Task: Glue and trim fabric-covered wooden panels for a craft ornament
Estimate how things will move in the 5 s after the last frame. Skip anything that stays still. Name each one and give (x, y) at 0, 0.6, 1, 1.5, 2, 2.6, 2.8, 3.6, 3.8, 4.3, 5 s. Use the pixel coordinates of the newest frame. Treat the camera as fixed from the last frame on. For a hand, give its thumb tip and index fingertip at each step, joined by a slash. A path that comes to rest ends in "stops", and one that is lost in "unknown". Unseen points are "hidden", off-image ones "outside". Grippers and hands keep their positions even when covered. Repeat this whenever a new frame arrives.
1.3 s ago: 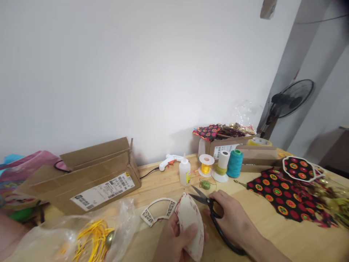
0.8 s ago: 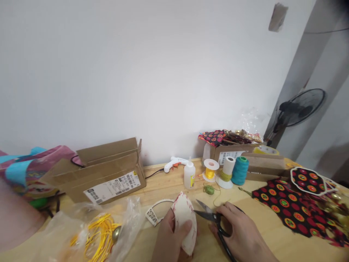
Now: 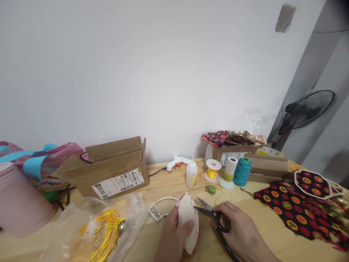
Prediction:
black scissors: (217, 219) (217, 220) (217, 222) (217, 222) (217, 220) (218, 212) (208, 214) (210, 216) (209, 216) (211, 216) (210, 219)
fan-shaped fabric-covered wooden panel: (189, 221) (190, 221) (187, 217) (189, 218) (192, 221) (167, 218) (178, 214) (185, 219) (184, 219) (181, 219) (180, 221)
fan-shaped wooden lattice frame: (163, 207) (163, 207) (163, 207) (163, 207) (163, 207) (164, 200) stops
left hand: (195, 219)/(189, 204) (197, 220)/(191, 204) (195, 216)/(189, 202) (195, 216)/(189, 203) (199, 220)/(194, 205) (176, 220)/(177, 205) (184, 223)/(180, 197) (192, 227)/(188, 204) (192, 230)/(190, 207) (191, 220)/(186, 208) (188, 218)/(185, 208)
right hand: (218, 222)/(214, 218) (219, 222)/(215, 219) (219, 223)/(215, 220) (219, 223)/(216, 220) (217, 221)/(214, 218) (213, 214)/(211, 209) (210, 216)/(206, 211) (209, 219)/(206, 212) (209, 216)/(208, 210) (210, 216)/(208, 213) (217, 224)/(208, 217)

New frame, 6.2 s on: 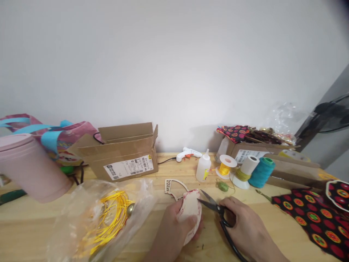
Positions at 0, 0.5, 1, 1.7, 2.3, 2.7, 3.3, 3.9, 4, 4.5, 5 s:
fan-shaped fabric-covered wooden panel: (190, 215) (188, 213) (188, 215) (188, 216) (186, 221) (184, 221) (191, 227) (187, 223) stops
left hand: (200, 215)/(199, 204) (198, 214)/(196, 202) (202, 217)/(198, 208) (199, 211)/(195, 204) (193, 208)/(193, 200) (194, 206)/(192, 200) (197, 213)/(196, 205) (195, 209)/(194, 201) (195, 209)/(194, 201) (194, 211)/(194, 206) (193, 213)/(194, 204)

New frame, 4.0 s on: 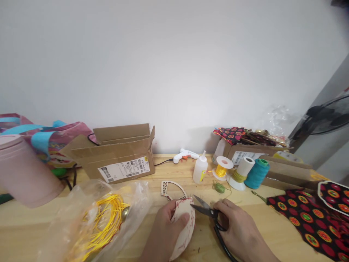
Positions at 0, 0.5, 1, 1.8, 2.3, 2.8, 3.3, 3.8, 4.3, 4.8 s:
black scissors: (214, 217) (214, 215) (214, 216) (215, 217) (218, 217) (213, 221) (213, 222) (216, 218) (214, 216) (220, 213)
left hand: (191, 211)/(191, 204) (191, 213)/(191, 208) (190, 215)/(190, 206) (189, 213)/(189, 205) (186, 209)/(186, 203) (185, 206)/(184, 199) (187, 207)/(186, 201) (191, 212)/(189, 204) (191, 218)/(192, 212) (192, 214)/(190, 210)
right hand: (224, 219)/(212, 215) (224, 218)/(215, 216) (224, 219)/(215, 217) (225, 221)/(214, 217) (225, 218)/(216, 214) (226, 223)/(213, 220) (225, 223)/(214, 221) (224, 221)/(214, 217) (225, 216)/(215, 215) (224, 213)/(217, 208)

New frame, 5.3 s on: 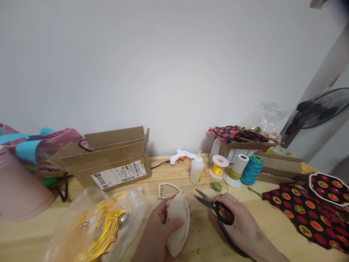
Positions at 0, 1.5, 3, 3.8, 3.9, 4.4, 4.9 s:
black scissors: (216, 211) (209, 220) (213, 212) (212, 218) (212, 217) (211, 221) (209, 219)
left hand: (185, 219)/(179, 199) (191, 224)/(187, 200) (184, 224)/(180, 198) (184, 218)/(182, 199) (184, 218)/(181, 199) (187, 222)/(184, 199) (188, 219)/(184, 198)
right hand: (215, 213)/(212, 206) (205, 225)/(209, 217) (207, 217)/(210, 211) (207, 223)/(208, 215) stops

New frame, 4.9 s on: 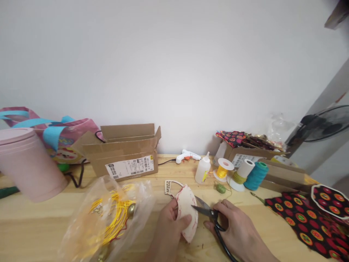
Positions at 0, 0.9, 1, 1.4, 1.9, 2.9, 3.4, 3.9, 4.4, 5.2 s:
fan-shaped fabric-covered wooden panel: (188, 212) (186, 214) (187, 216) (187, 215) (186, 218) (185, 214) (187, 215) (185, 215) (190, 225) (187, 218)

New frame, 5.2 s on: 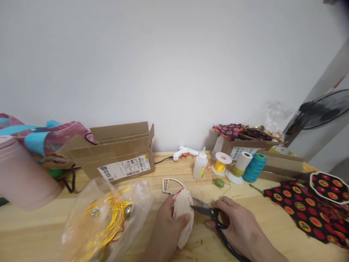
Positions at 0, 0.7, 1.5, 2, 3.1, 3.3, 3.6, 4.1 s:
fan-shaped fabric-covered wooden panel: (184, 215) (183, 215) (185, 217) (186, 220) (181, 207) stops
right hand: (210, 219)/(214, 215) (211, 216)/(214, 213) (211, 215)/(214, 213) (211, 215)/(215, 213) (215, 230)/(217, 216) (215, 232)/(217, 218) (213, 220)/(217, 214) (214, 231)/(219, 220)

